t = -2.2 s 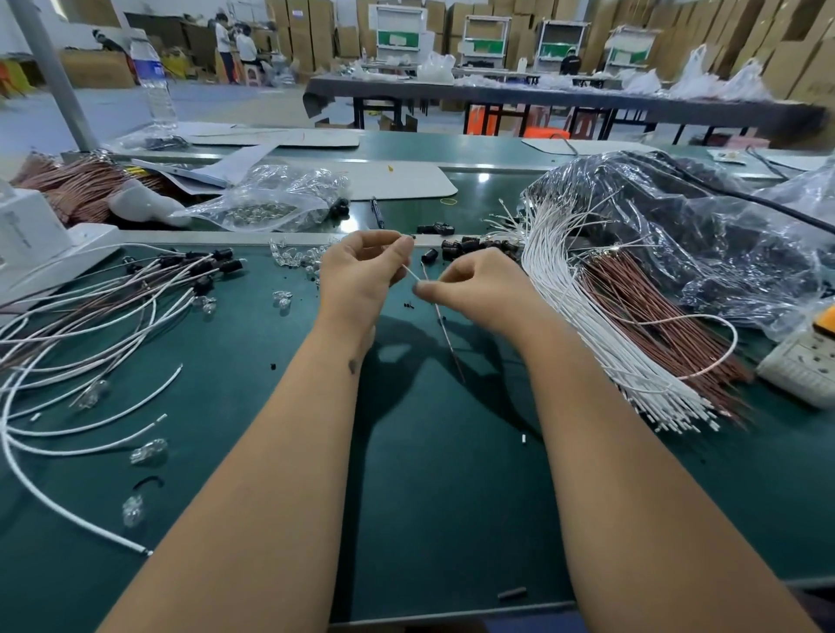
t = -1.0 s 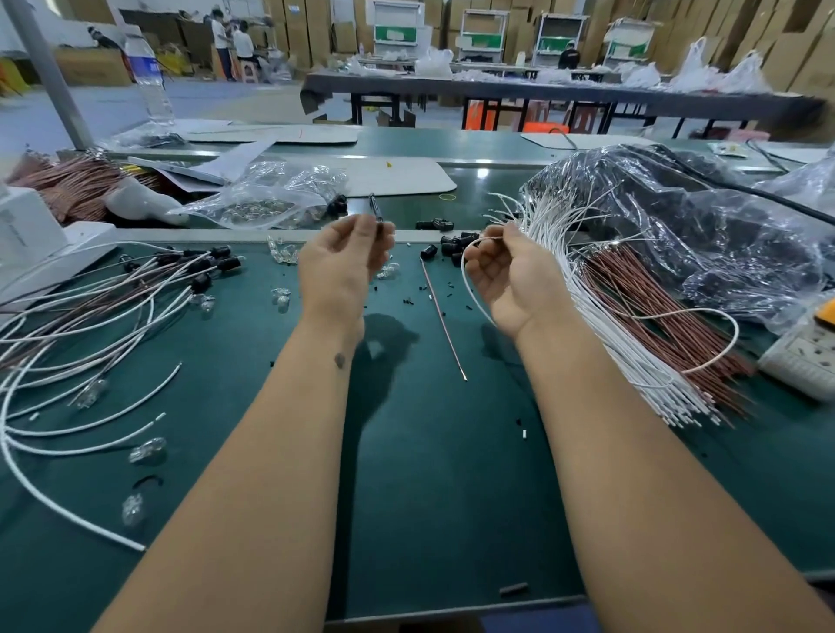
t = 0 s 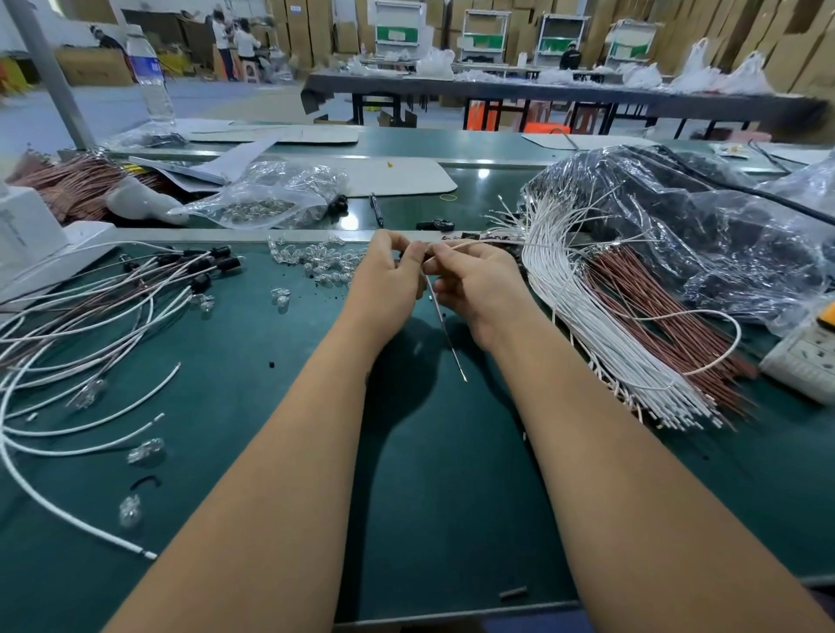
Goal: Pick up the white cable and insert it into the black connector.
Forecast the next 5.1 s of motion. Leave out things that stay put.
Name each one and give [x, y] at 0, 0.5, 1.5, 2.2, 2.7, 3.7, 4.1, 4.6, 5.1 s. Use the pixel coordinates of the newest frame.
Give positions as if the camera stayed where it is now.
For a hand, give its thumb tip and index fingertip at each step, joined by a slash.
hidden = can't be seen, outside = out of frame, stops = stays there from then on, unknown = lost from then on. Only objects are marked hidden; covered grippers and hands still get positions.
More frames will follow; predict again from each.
white cable: [470, 241] [478, 247] [533, 247] [536, 246] [530, 246] [484, 247] [477, 244] [467, 237] [304, 300]
black connector: hidden hidden [399, 241] [410, 244] [418, 252] hidden hidden hidden [417, 256]
left hand: [418, 237]/[414, 251] [407, 240]/[409, 254] [405, 258]/[403, 235] [411, 253]/[403, 233] [423, 266]/[418, 249] [323, 241]/[326, 248] [339, 248]/[343, 188] [386, 246]/[408, 236] [403, 255]/[412, 259]
right hand: [433, 248]/[433, 252] [428, 253]/[427, 259] [467, 241]/[474, 234] [469, 241]/[475, 232] [458, 245]/[461, 237] [440, 250]/[439, 248] [439, 253]/[438, 245] [443, 244]/[441, 238] [421, 255]/[422, 251]

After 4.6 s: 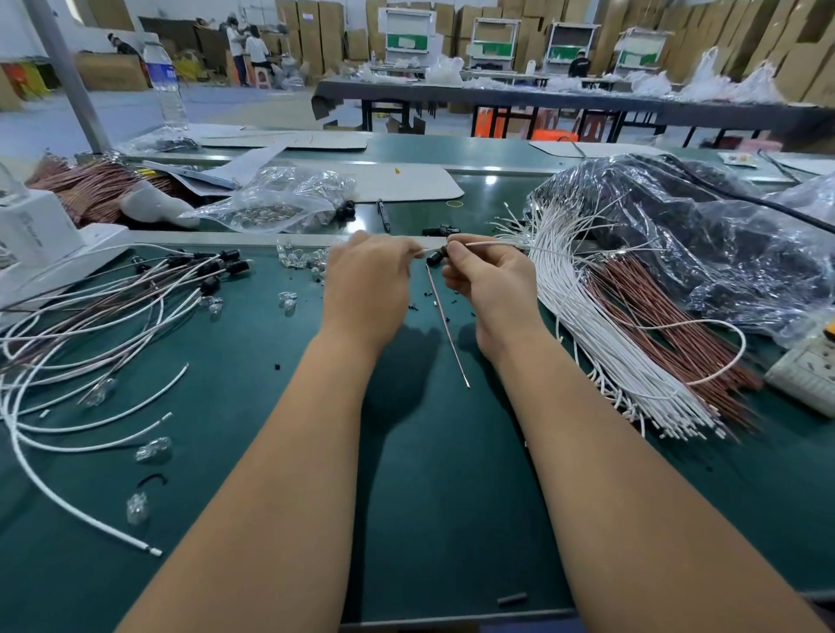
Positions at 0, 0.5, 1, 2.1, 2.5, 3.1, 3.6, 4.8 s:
white cable: [472, 244] [311, 304] [277, 325] [251, 334] [244, 336] [249, 343] [253, 341] [259, 343]
black connector: hidden [423, 262] [418, 265] [410, 260] [404, 260] [412, 262] [412, 262] [430, 270]
left hand: [392, 252]/[414, 242] [408, 261]/[417, 265] [404, 260]/[416, 261] [394, 257]/[400, 264] [388, 257]/[394, 263] [393, 259]/[397, 261] [393, 261]/[395, 259] [418, 266]/[419, 275]
right hand: [449, 250]/[447, 245] [426, 261]/[427, 257] [424, 267]/[424, 261] [468, 248]/[465, 250] [467, 250]/[464, 264] [468, 252]/[450, 255] [453, 254]/[448, 253] [445, 262]/[441, 268]

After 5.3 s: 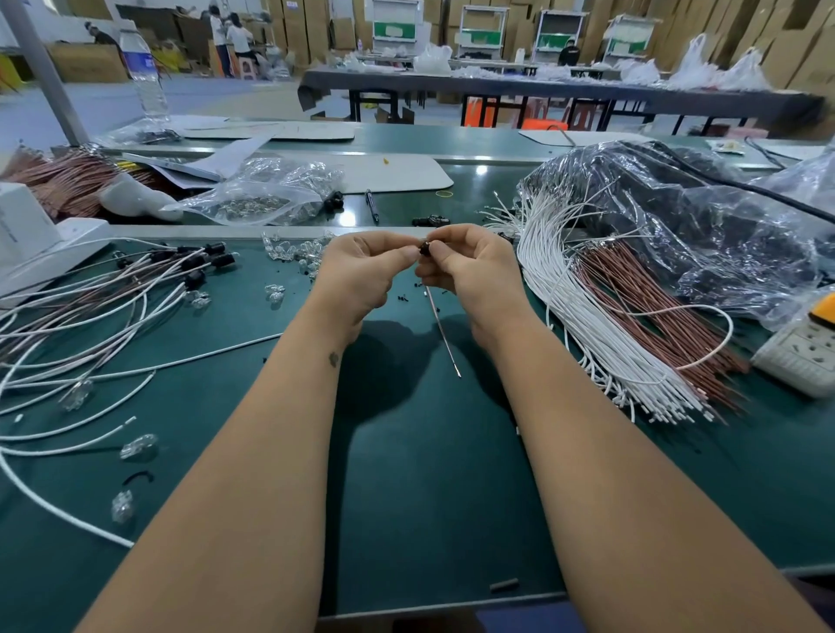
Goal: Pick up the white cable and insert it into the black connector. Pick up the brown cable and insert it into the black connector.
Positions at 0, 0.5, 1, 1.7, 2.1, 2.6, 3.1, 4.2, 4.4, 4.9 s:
white cable: [241, 345] [238, 357] [226, 366] [243, 356] [244, 354] [237, 362] [225, 368] stops
black connector: [425, 248] [403, 242] [376, 226] [423, 255] [416, 251] [412, 253] [405, 249] [415, 255] [419, 251] [421, 250]
brown cable: [438, 321] [435, 310] [407, 236] [429, 273] [472, 241] [522, 229] [540, 235] [500, 224] [505, 229] [505, 230]
left hand: [413, 252]/[423, 248] [389, 236]/[391, 248] [362, 226]/[364, 234] [405, 252]/[408, 263] [400, 243]/[401, 254] [401, 246]/[394, 251] [394, 254]/[382, 248] [406, 255]/[396, 247] stops
right hand: [433, 247]/[428, 244] [428, 297]/[440, 302] [451, 267]/[447, 273] [459, 236]/[456, 229] [431, 248]/[439, 250] [490, 227]/[481, 232] [513, 227]/[505, 230] [454, 235]/[454, 237] [444, 237]/[445, 250] [445, 233]/[445, 245]

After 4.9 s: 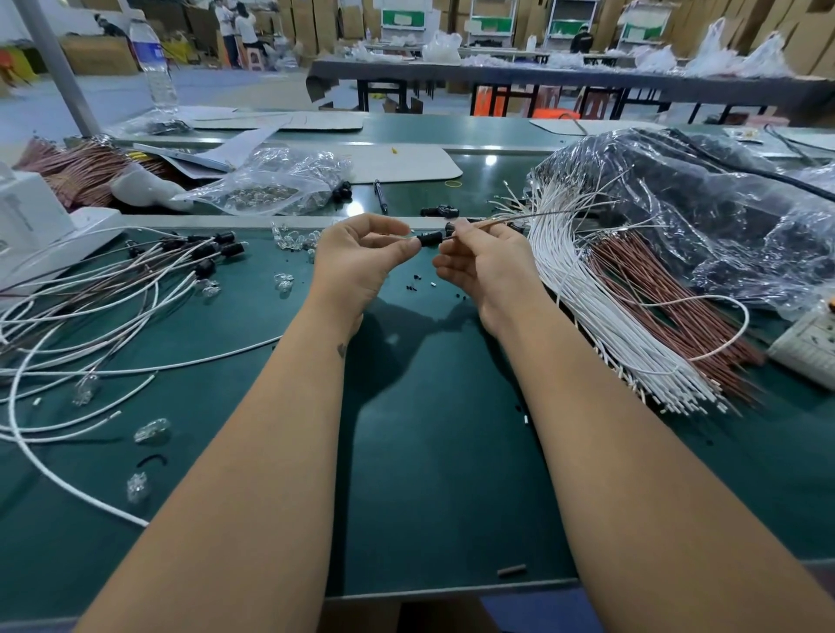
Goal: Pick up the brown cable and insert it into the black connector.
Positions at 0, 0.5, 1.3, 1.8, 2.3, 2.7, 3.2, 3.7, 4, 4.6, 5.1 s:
white cable: [239, 350] [241, 349] [240, 329] [241, 332] [245, 331] [249, 330] [249, 331] [252, 331] [253, 336] [248, 341] [239, 344]
brown cable: [515, 218] [514, 223] [477, 234] [407, 250] [399, 252] [414, 252] [294, 317] [298, 319] [296, 326] [290, 332] [276, 336]
left hand: [420, 242]/[408, 234] [419, 245]/[419, 230] [416, 251]/[419, 264] [418, 250]/[420, 265] [409, 248]/[410, 256] [420, 248]/[414, 260] [417, 254]/[421, 271] [418, 250]/[428, 263] [419, 246]/[424, 269] [417, 243]/[421, 258] [421, 257]/[436, 261]
right hand: [454, 222]/[454, 234] [433, 228]/[435, 236] [427, 247]/[432, 245] [441, 228]/[438, 234] [453, 233]/[454, 243] [447, 240]/[448, 253] [456, 242]/[450, 238] [450, 239]/[448, 239] [450, 237]/[449, 238] [435, 238]/[444, 246] [440, 235]/[453, 246]

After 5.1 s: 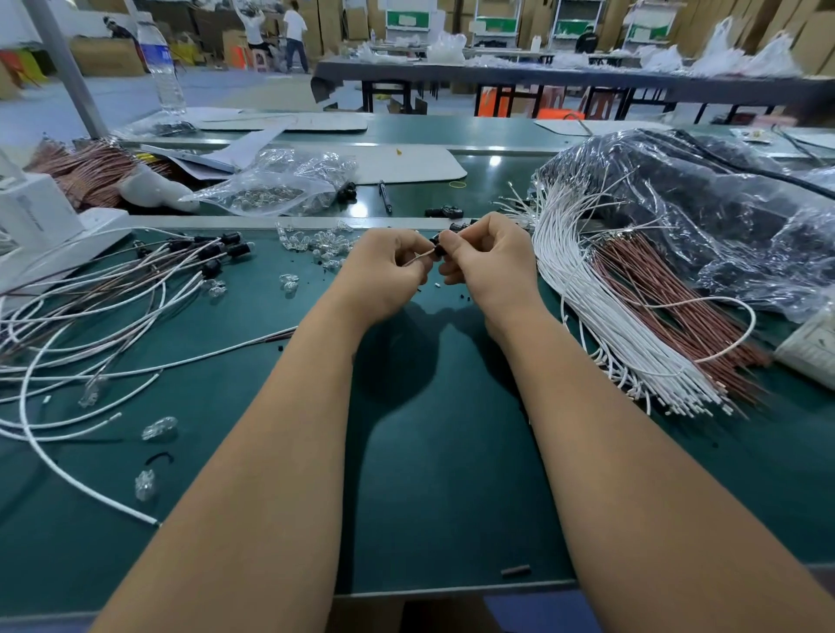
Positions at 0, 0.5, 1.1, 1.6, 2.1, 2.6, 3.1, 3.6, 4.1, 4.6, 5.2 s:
white cable: [245, 343] [227, 364] [239, 356] [251, 347] [255, 343] [251, 347] [247, 343] [251, 342] [250, 343] [254, 343] outside
black connector: [438, 247] [351, 241] [380, 229] [408, 233] [429, 245] [434, 253] [435, 260] [434, 254] [433, 245] [423, 238] hidden
brown cable: [282, 335] [264, 336] [280, 334] [299, 327] [299, 326] [295, 329] [291, 327] [292, 328] [293, 329] [297, 328] hidden
small clear plastic insert: hidden hidden [386, 265] [452, 228] [447, 235] [444, 246] hidden hidden hidden hidden hidden
left hand: [426, 258]/[440, 262] [328, 253]/[334, 252] [374, 239]/[383, 248] [394, 244]/[405, 252] [413, 253]/[421, 261] [422, 258]/[423, 271] [424, 264]/[424, 282] [424, 258]/[426, 273] [421, 251]/[427, 263] [418, 241]/[426, 248] [271, 110]/[281, 123]
right hand: [445, 235]/[458, 246] [402, 281]/[393, 249] [388, 285]/[378, 263] [449, 237]/[450, 231] [450, 231]/[449, 227] [445, 239]/[448, 249] [444, 243]/[446, 258] [439, 237]/[443, 254] [446, 238]/[439, 240] [431, 233]/[428, 233] [428, 231]/[423, 226]

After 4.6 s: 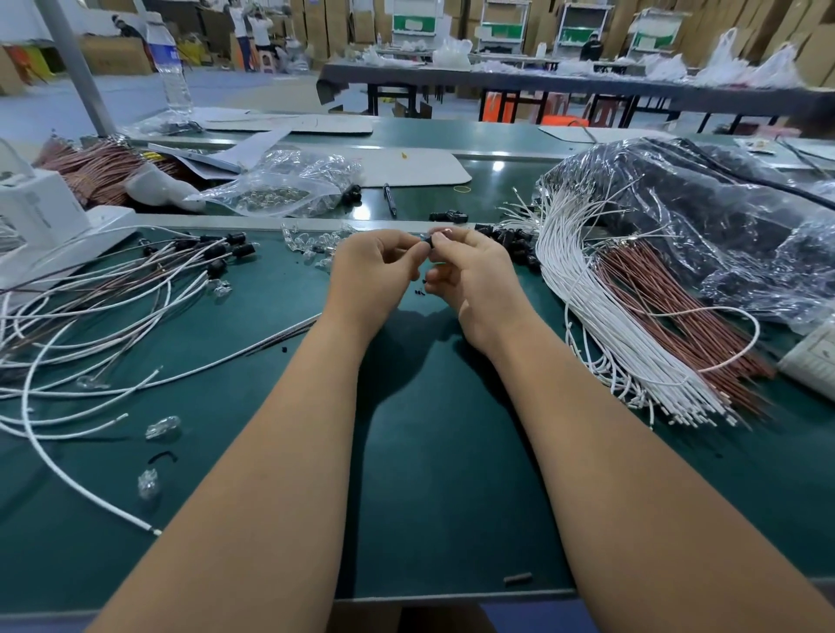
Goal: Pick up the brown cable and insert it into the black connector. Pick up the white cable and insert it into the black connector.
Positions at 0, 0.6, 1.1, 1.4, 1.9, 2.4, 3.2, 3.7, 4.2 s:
white cable: [258, 345] outside outside outside hidden hidden hidden hidden hidden
white cable: hidden hidden hidden hidden [635, 343] [499, 258] [467, 246] [410, 210] [414, 221]
left hand: [423, 245]/[431, 252] [280, 113]/[290, 126] [152, 249]/[166, 225] [386, 238]/[394, 224] [441, 278]/[446, 267] [456, 251]/[475, 241] [454, 242]/[463, 269] [395, 226]/[419, 236] [394, 249]/[417, 247]
right hand: [436, 237]/[433, 238] [433, 236]/[429, 231] [445, 242]/[435, 254] [530, 262]/[529, 244] [570, 271]/[570, 263] [503, 235]/[514, 231] [513, 209]/[525, 202] [451, 271]/[467, 224] [443, 267]/[454, 243]

